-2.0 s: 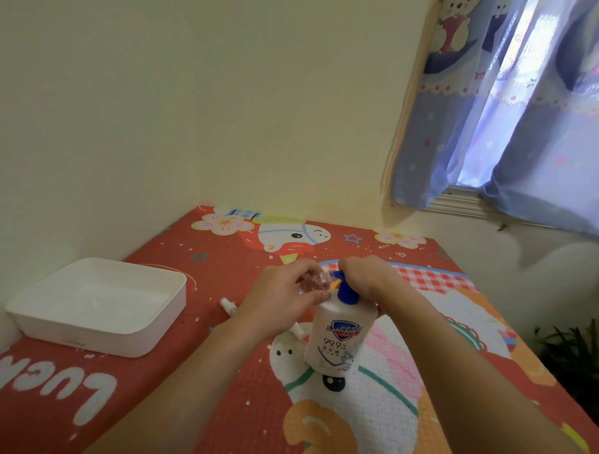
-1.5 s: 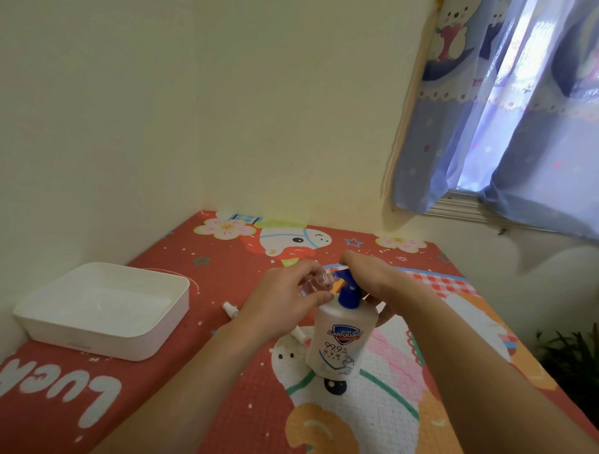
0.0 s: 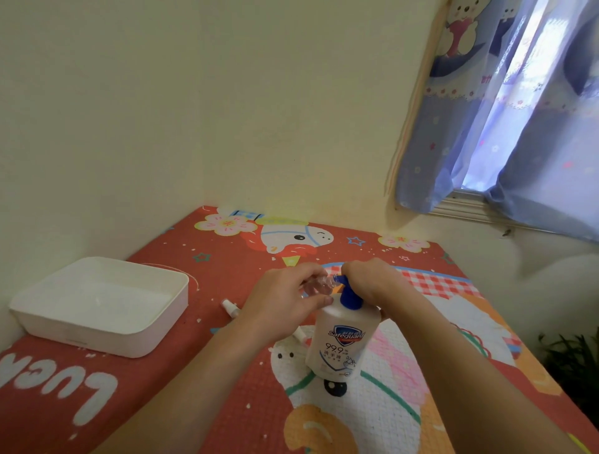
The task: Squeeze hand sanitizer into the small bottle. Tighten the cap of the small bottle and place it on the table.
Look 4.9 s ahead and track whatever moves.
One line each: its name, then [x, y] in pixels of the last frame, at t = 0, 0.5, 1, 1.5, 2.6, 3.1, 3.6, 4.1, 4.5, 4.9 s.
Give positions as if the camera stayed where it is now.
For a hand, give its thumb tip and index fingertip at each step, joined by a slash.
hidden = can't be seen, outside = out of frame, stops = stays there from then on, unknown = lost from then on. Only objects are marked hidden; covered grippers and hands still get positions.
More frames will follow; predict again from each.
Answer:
white sanitizer bottle with blue pump: [342, 337] [343, 338] [341, 338] [353, 322] [356, 314] stops
small clear bottle: [317, 285] [317, 286] [313, 287] [291, 291] [249, 301] [243, 308] [244, 313] [256, 325] stops
white spray cap with tube: [299, 334] [299, 334] [299, 334] [299, 334] [288, 326] [291, 290] [283, 294] [275, 311] stops
left hand: [331, 296]/[329, 275] [335, 294]/[331, 276] [330, 293]/[326, 278] [307, 291]/[301, 277] [263, 300]/[260, 282] [256, 311]/[247, 290] [257, 315]/[252, 296] [264, 331]/[270, 306] [265, 326]/[268, 306] [268, 327]/[270, 308]
right hand: [349, 272]/[351, 281] [344, 260]/[344, 278] [354, 297]/[341, 279] [351, 316]/[356, 281] [288, 320]/[292, 310] [289, 288]/[293, 276] [281, 293]/[279, 284] [268, 309]/[277, 313] [267, 314]/[268, 304] [263, 307]/[274, 311]

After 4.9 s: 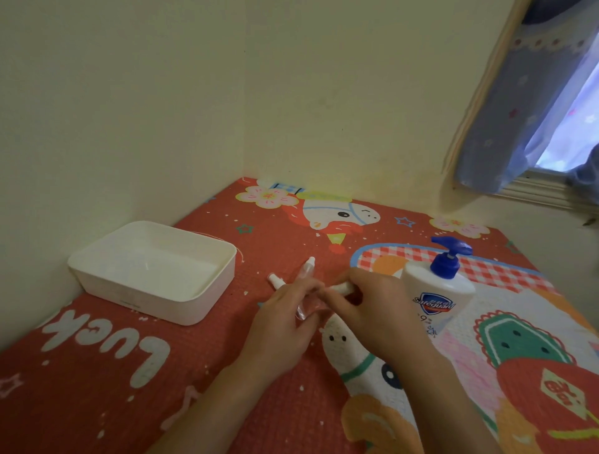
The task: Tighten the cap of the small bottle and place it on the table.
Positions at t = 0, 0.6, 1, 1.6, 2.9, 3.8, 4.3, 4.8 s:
small clear bottle: [308, 305] [312, 306] [309, 302] [262, 287] hidden [257, 285] stops
white spray cap with tube: [341, 289] [341, 292] [335, 284] [266, 259] [258, 263] stops
small clear bottle: [303, 274] [303, 274] [303, 274] hidden [307, 278] [317, 295] [322, 293] [299, 284]
white spray cap with tube: [310, 263] [310, 263] [310, 263] hidden [320, 250] [348, 283] [358, 284] [381, 263]
left hand: [325, 308]/[329, 287] [328, 309]/[332, 282] [321, 303]/[324, 270] [248, 263]/[255, 256] [294, 275]/[294, 263] [319, 300]/[322, 273] [313, 301]/[317, 272] [308, 292]/[300, 264]
right hand: [322, 286]/[333, 291] [325, 296]/[328, 284] [325, 288]/[325, 280] [264, 264]/[269, 270] [310, 259]/[317, 258] [331, 288]/[340, 234] [328, 269]/[336, 255] [369, 261]/[363, 246]

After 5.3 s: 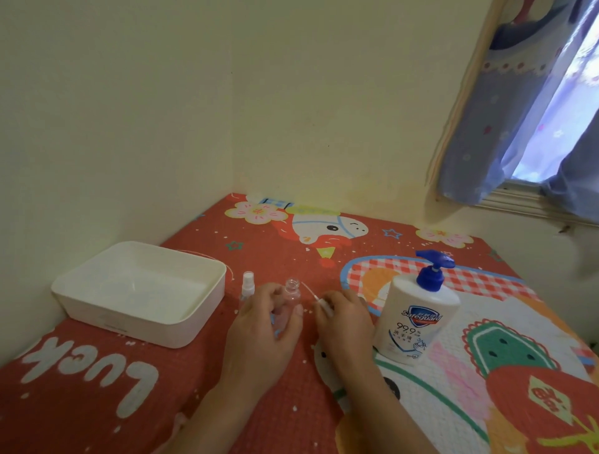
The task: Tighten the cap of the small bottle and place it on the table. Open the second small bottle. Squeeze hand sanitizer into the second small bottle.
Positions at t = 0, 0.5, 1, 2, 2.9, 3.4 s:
white sanitizer bottle with blue pump: [416, 317] [416, 317] [416, 317] [432, 354] [423, 349] [418, 345]
small clear bottle: [287, 304] [290, 303] [346, 295] [375, 289] [377, 278] [374, 280]
left hand: [302, 309]/[289, 291] [305, 308]/[293, 290] [362, 293]/[357, 280] [385, 292]/[397, 274] [386, 288]/[386, 262] [379, 288]/[381, 269]
right hand: [319, 300]/[321, 299] [319, 305]/[325, 296] [390, 292]/[389, 283] [412, 294]/[407, 275] [412, 241]/[400, 271] [407, 266]/[403, 276]

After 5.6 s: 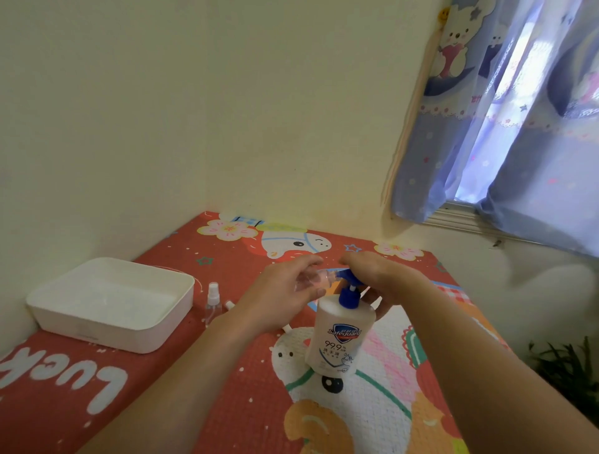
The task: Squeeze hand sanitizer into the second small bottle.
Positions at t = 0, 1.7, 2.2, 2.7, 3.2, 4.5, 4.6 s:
left hand: [323, 286]/[324, 256] [323, 290]/[325, 271] [323, 287]/[326, 268] [325, 286]/[327, 268] [323, 290]/[327, 271] [325, 285]/[329, 266] [325, 283]/[329, 263]

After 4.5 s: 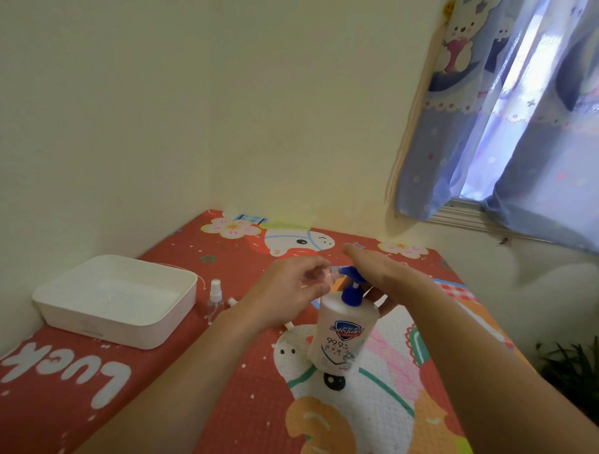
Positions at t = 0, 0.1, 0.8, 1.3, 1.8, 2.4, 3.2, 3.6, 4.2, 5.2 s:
left hand: [327, 282]/[331, 263] [327, 280]/[331, 260] [325, 285]/[330, 263] [326, 282]/[331, 261] [328, 284]/[330, 257] [325, 289]/[326, 271] [325, 291]/[322, 272] [324, 288]/[326, 270] stops
right hand: [343, 248]/[345, 286] [340, 245]/[344, 288] [348, 268]/[346, 283] unknown

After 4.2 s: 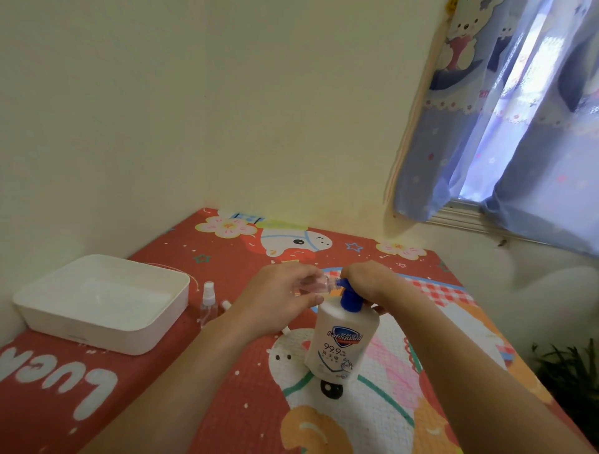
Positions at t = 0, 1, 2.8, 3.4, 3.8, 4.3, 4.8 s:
right hand: [359, 274]/[354, 280] [356, 275]/[352, 281] [358, 273]/[352, 277] [341, 263]/[345, 285] [351, 278]/[347, 284] [341, 260]/[345, 287] [347, 271]/[346, 284]

